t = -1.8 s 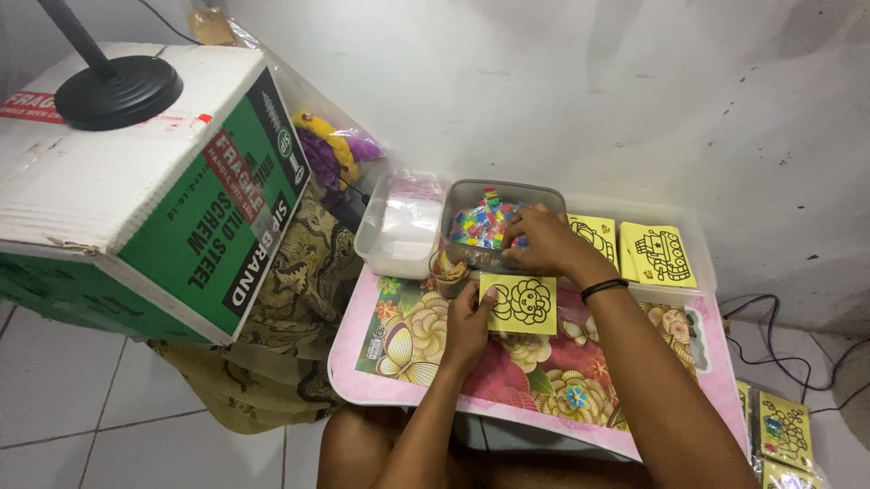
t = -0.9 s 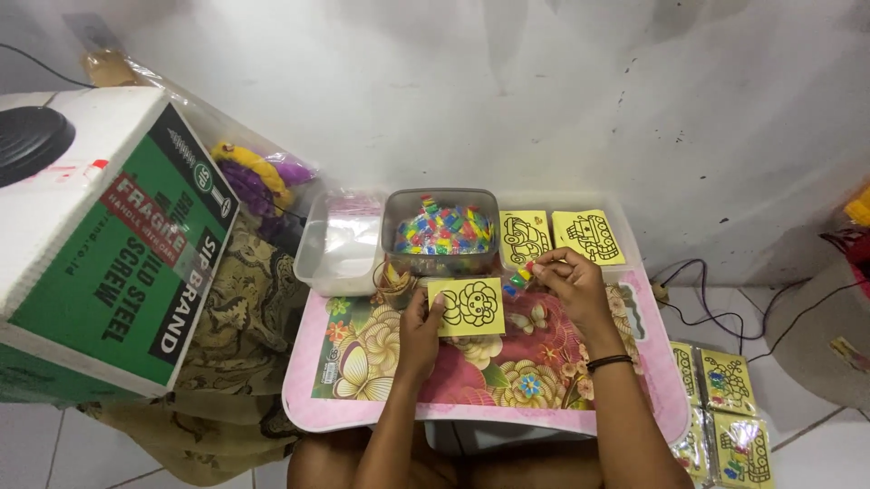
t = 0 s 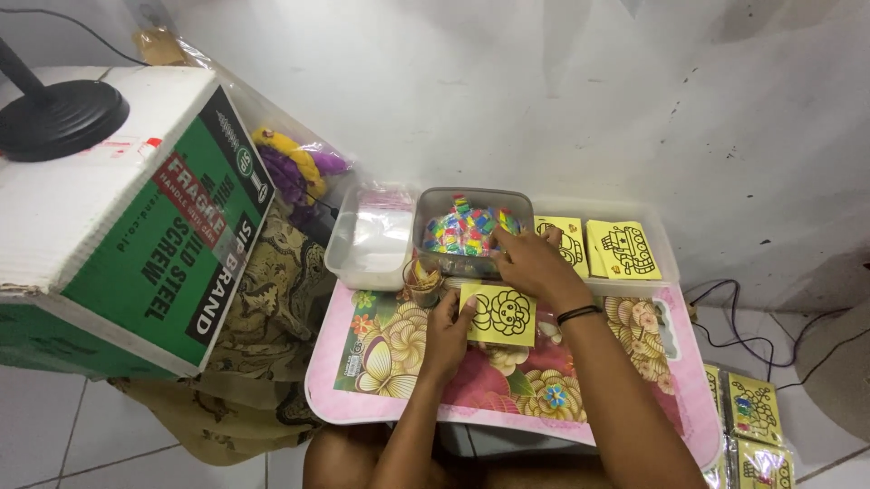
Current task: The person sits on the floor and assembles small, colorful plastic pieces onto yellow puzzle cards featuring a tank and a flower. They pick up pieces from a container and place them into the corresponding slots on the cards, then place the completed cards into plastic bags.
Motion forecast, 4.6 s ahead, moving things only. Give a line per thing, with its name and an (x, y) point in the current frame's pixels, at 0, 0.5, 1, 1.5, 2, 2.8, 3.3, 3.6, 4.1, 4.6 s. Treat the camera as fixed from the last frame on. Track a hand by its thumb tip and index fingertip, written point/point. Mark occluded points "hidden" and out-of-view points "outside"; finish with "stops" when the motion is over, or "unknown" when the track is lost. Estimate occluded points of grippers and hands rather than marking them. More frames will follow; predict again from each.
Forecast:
yellow card with flower-like drawing: (498, 314) (498, 316) (494, 318) (494, 317) (494, 317) (512, 332) (524, 350) (522, 356) (517, 346) (522, 352)
strip of small colorful pieces: (517, 243) (516, 244) (567, 282) (566, 292) (565, 317) (530, 323) (532, 334) (525, 338) (521, 327) (522, 337)
small clear plastic bag: hidden hidden hidden hidden (585, 319) (567, 336) (582, 353) stops
left hand: (470, 295)/(478, 301) (472, 295)/(480, 300) (468, 295)/(477, 303) (467, 297)/(475, 305) (464, 297)/(474, 302) (489, 320)/(494, 301) (509, 340)/(511, 335) (508, 347)/(505, 350) (503, 334)/(501, 342) (505, 343)/(503, 347)
right hand: (498, 255)/(494, 245) (529, 250)/(531, 212) (580, 279)/(589, 257) (577, 300)/(593, 274) (581, 315)/(592, 287) (552, 327)/(559, 296) (540, 344)/(549, 336) (538, 348)/(547, 337) (542, 337)/(540, 327) (542, 349)/(540, 328)

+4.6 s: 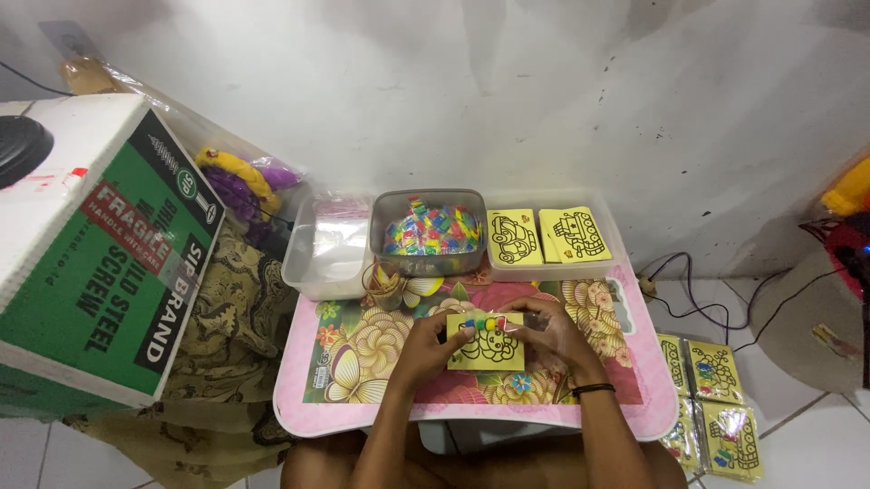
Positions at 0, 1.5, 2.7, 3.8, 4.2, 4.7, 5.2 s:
yellow card with flower-like drawing: (485, 341) (487, 347) (475, 326) (473, 322) (473, 321) (470, 317) (467, 313)
strip of small colorful pieces: (484, 326) (476, 330) (454, 312) (454, 310) (452, 308) (448, 303) hidden
small clear plastic bag: (541, 337) (544, 341) (541, 311) (538, 309) (540, 308) (516, 298) hidden
left hand: (468, 334)/(467, 338) (468, 334)/(466, 347) (454, 315)/(461, 323) (451, 312)/(460, 318) (451, 314)/(460, 317) (448, 308)/(452, 316) (436, 321)/(446, 299)
right hand: (505, 336)/(503, 315) (498, 336)/(500, 327) (560, 287)/(539, 295) (548, 286)/(533, 300) (559, 284)/(546, 291) (515, 260)/(521, 253) (403, 295)/(381, 276)

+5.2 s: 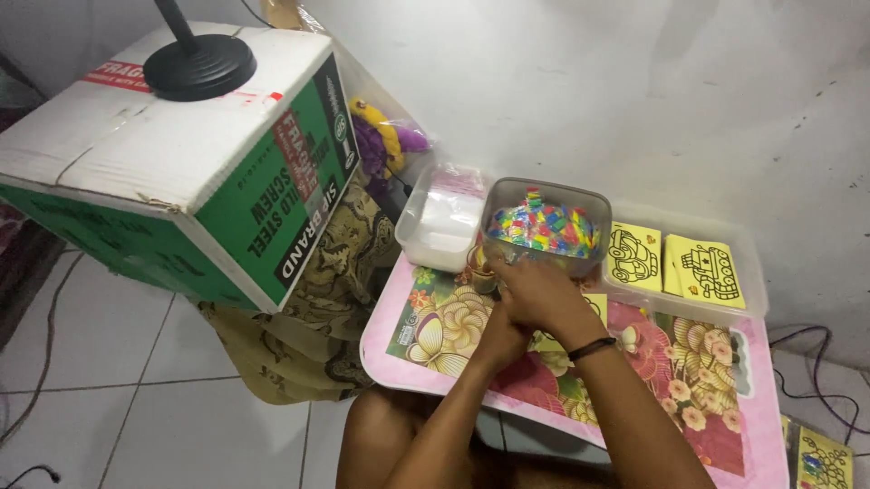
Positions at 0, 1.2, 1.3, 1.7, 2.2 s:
thin wooden stick: hidden hidden (489, 265) (486, 258) (560, 288)
left hand: (530, 324)/(545, 306) (540, 313)/(537, 330) (538, 313)/(533, 329) (542, 315)/(546, 317) (553, 316)/(553, 315)
right hand: (511, 289)/(491, 264) (497, 273)/(497, 271) (497, 268)/(496, 268) (494, 262)/(492, 256) (572, 295)/(571, 288)

